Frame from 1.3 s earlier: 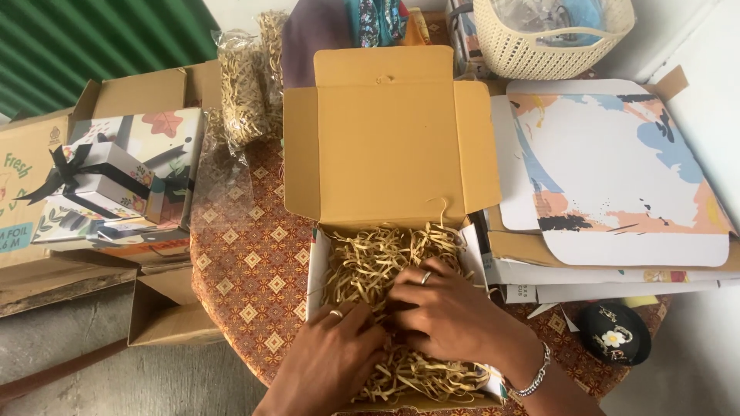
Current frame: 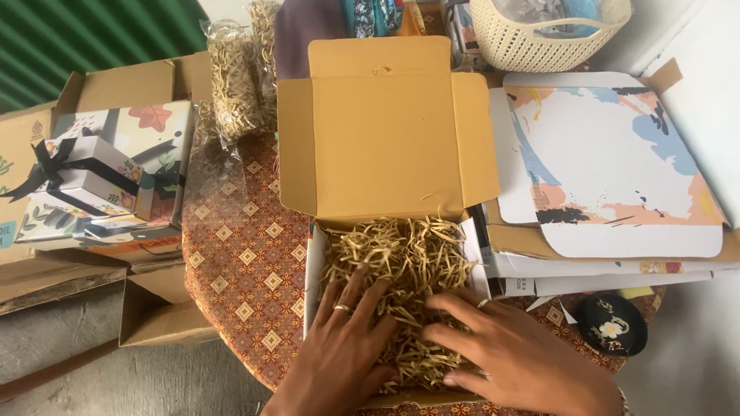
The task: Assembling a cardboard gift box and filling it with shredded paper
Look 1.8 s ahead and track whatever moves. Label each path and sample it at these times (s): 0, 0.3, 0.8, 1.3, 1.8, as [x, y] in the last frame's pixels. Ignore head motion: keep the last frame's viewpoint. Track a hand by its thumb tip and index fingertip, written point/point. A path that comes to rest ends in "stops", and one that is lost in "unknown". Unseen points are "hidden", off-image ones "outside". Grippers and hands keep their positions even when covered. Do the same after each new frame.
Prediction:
left hand: [394, 371]/[394, 325] [395, 349]/[385, 320] [395, 364]/[389, 316] [402, 343]/[395, 271] [401, 341]/[393, 275]
right hand: [446, 381]/[427, 339] [461, 359]/[454, 323] [444, 360]/[429, 321] [420, 359]/[413, 316] [437, 338]/[438, 291]

